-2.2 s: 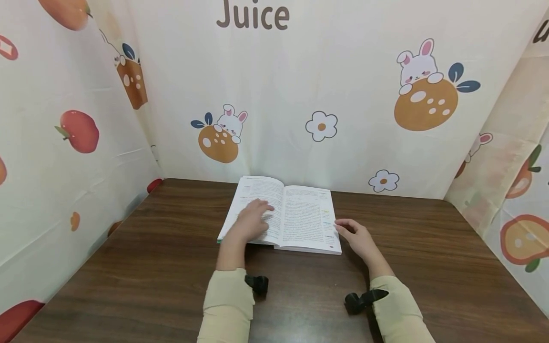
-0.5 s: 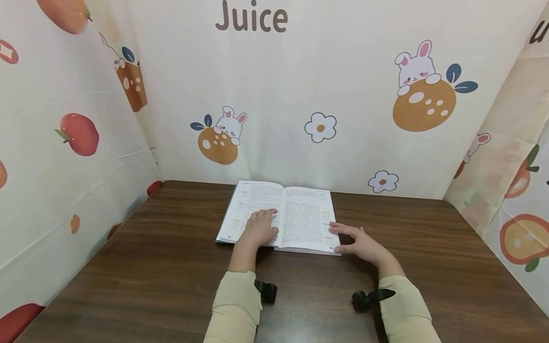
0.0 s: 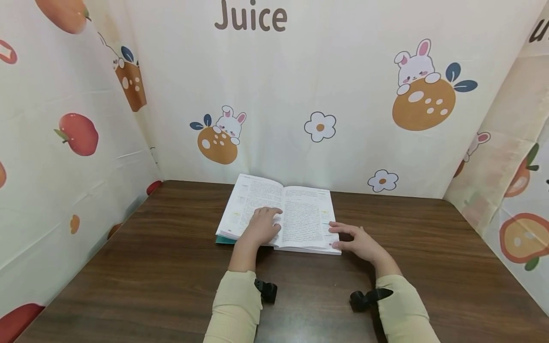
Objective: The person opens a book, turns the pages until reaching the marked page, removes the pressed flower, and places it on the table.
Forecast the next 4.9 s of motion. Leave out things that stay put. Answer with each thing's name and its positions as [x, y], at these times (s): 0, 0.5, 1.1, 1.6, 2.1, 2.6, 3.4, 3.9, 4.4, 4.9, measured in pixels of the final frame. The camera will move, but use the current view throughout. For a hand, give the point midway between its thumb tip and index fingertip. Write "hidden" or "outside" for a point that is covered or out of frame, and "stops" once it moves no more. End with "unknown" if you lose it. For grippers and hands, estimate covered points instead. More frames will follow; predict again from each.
left hand: [280, 219] [303, 225] [315, 241] [303, 216] [264, 194] [234, 206] [225, 232] unknown
right hand: [331, 239] [330, 234] [332, 227] [343, 215] [341, 217] [339, 220] [336, 225] stops

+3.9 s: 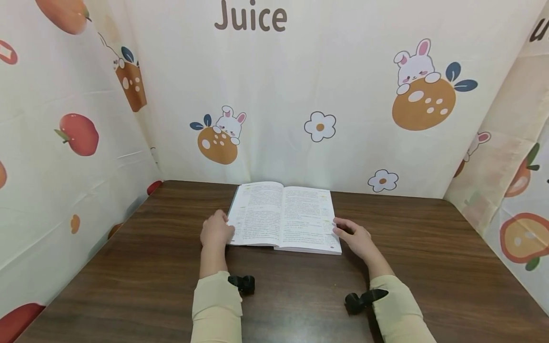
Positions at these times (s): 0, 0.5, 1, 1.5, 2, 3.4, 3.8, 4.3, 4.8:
right hand: [335, 225] [335, 225] [335, 225] [334, 226] [334, 236] [331, 238] [331, 233] [344, 214] [345, 214]

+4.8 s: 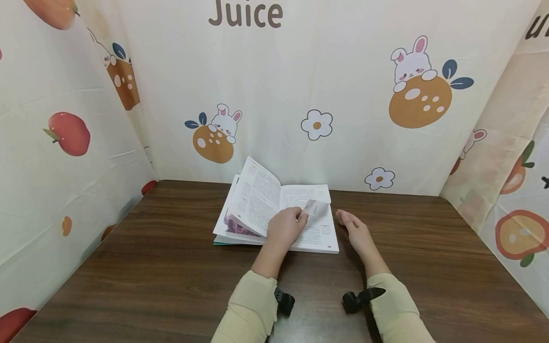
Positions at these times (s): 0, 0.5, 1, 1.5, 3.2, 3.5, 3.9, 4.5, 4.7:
left hand: [305, 218] [284, 205] [262, 196] [241, 202] [224, 236] [224, 233] [239, 223] [273, 215] [282, 217]
right hand: [342, 213] [341, 214] [341, 214] [340, 215] [333, 226] [333, 227] [332, 230] [332, 238] [331, 237]

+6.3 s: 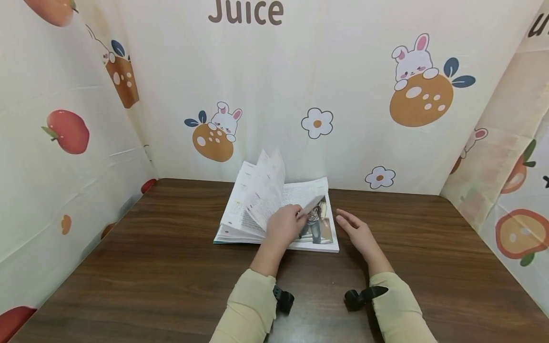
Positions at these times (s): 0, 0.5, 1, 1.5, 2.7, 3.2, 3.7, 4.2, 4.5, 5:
yellow pressed flower: hidden [308, 210] [308, 210] [308, 210] [308, 210] [307, 209] [307, 209] [307, 209] [308, 208] [342, 198]
left hand: [304, 220] [261, 192] [233, 205] [226, 226] [242, 223] stops
right hand: [340, 215] [339, 215] [339, 216] [339, 216] [317, 217] [318, 214] [318, 215] [317, 215] [318, 214] [352, 206]

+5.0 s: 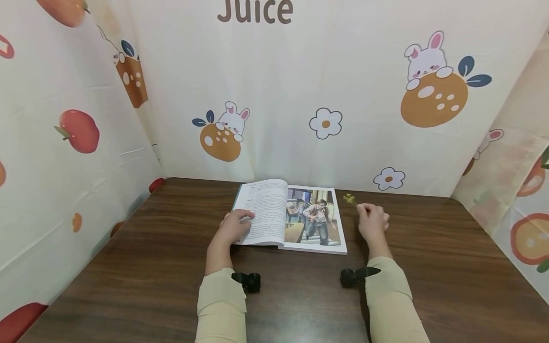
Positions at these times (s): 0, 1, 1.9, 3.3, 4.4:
yellow pressed flower: [350, 199] [363, 214] [363, 216] [363, 216] hidden
left hand: [251, 221] [251, 222] [234, 208] [237, 205] unknown
right hand: [360, 207] [376, 223] [398, 212] [388, 209] unknown

